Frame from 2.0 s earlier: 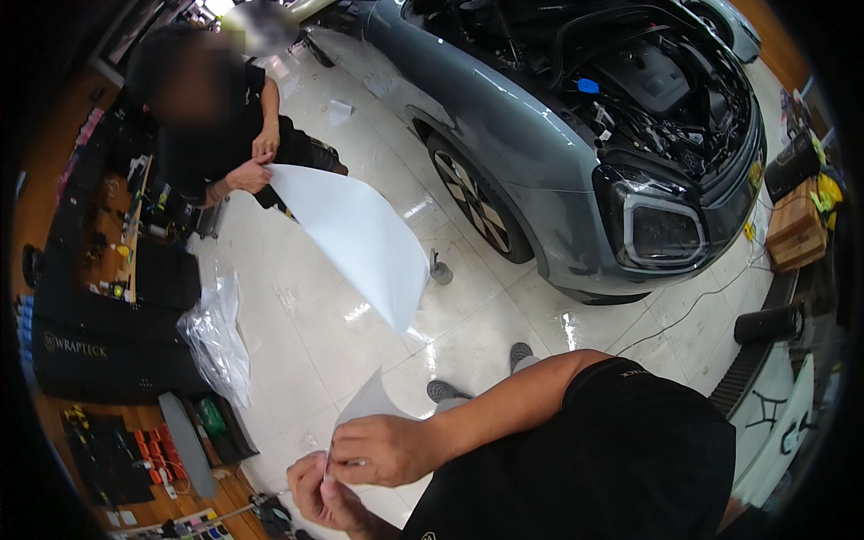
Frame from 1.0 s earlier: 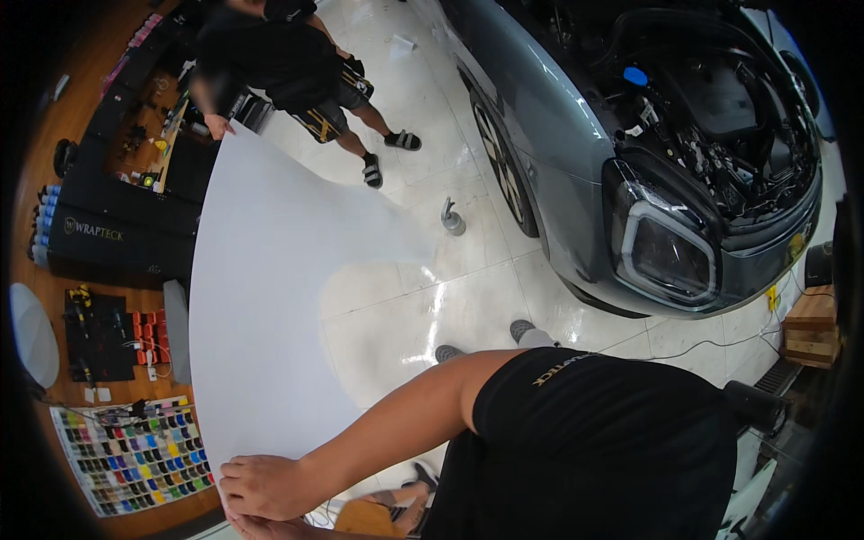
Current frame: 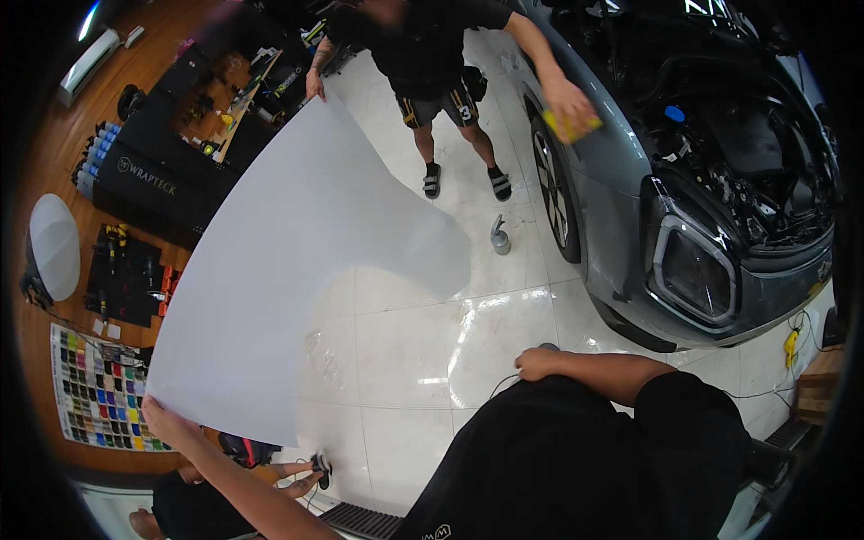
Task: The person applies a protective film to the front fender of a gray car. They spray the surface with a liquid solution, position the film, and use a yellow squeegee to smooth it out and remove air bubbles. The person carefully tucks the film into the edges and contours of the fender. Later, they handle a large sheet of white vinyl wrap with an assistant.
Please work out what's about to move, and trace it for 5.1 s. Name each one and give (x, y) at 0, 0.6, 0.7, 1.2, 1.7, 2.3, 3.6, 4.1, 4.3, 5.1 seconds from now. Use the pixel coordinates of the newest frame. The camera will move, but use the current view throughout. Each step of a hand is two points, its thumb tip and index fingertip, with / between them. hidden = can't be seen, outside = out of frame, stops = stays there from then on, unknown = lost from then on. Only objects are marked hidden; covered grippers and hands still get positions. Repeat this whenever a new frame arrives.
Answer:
large white translucent film sheet: (277, 256) (273, 209) (279, 206) (272, 269) (278, 256) (248, 262) (262, 260) (290, 259) (285, 255) (264, 206)
left hand: (147, 397)/(152, 388) (117, 327)/(120, 323) (126, 325)/(128, 321) (196, 338)/(202, 331) (192, 360)/(196, 349) (198, 347)/(207, 341) (216, 304)/(225, 299) (254, 297)/(263, 294) (266, 301)/(274, 296) (272, 299)/(273, 292)
right hand: (521, 375)/(518, 368) (573, 351)/(576, 350) (577, 356)/(581, 356) (576, 351)/(582, 347) (516, 374)/(521, 372) (422, 329)/(429, 326) (464, 476)/(468, 473) (437, 392)/(447, 372) (304, 344)/(295, 322) (291, 300)/(272, 293)

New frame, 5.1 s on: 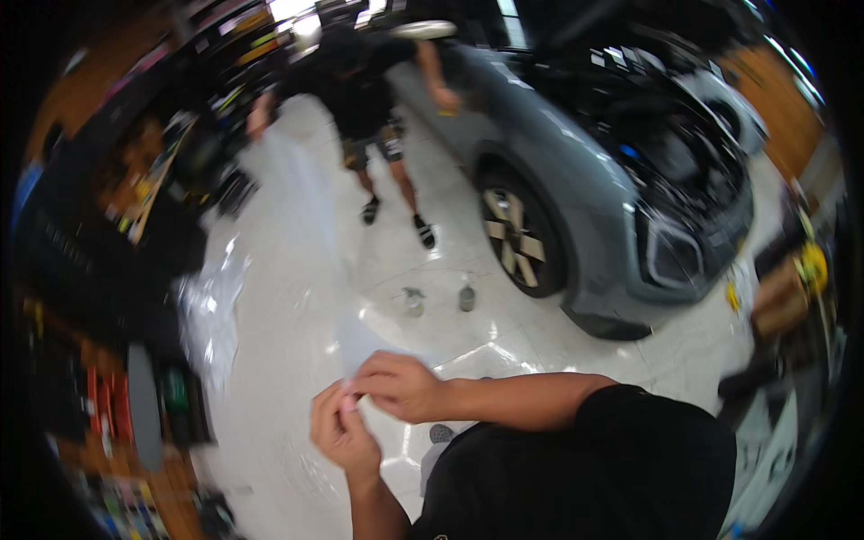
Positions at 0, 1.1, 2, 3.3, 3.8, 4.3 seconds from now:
large white translucent film sheet: (317, 256) (340, 234) (399, 227) (412, 129) (408, 151) (427, 171)
left hand: (356, 396)/(354, 386) (455, 325)/(449, 317) (440, 319)/(454, 316) (451, 377)/(455, 378) (410, 458)/(408, 467) (402, 462)/(403, 464)
right hand: (377, 390)/(356, 386) (467, 327)/(456, 320) (536, 249)/(541, 236) (691, 16)/(686, 11) (679, 75)/(674, 72) (674, 168)/(671, 169)

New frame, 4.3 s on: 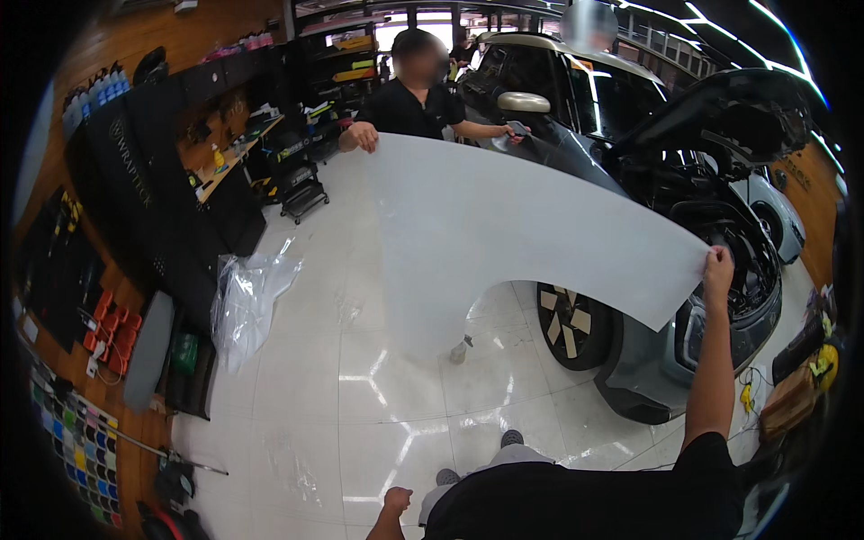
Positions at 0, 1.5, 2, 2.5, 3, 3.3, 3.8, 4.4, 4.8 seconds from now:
large white translucent film sheet: (520, 227) (397, 288) (432, 295) (452, 304) (448, 305) (458, 297) (480, 301) (496, 325) (491, 309)
left hand: (414, 491)/(413, 494) (466, 436)/(460, 425) (474, 434)/(474, 419) (451, 431)/(448, 421) (442, 438)/(438, 431) (437, 435)/(434, 433) (428, 426)/(422, 426) (438, 429)/(417, 408) (440, 441)/(436, 427)
right hand: (711, 251)/(709, 252) (475, 436)/(470, 429) (484, 436)/(481, 428) (466, 436)/(467, 430) (460, 447)/(459, 440) (462, 454)/(456, 440) (571, 461)/(566, 448) (599, 469)/(592, 461) (595, 475)/(585, 463)

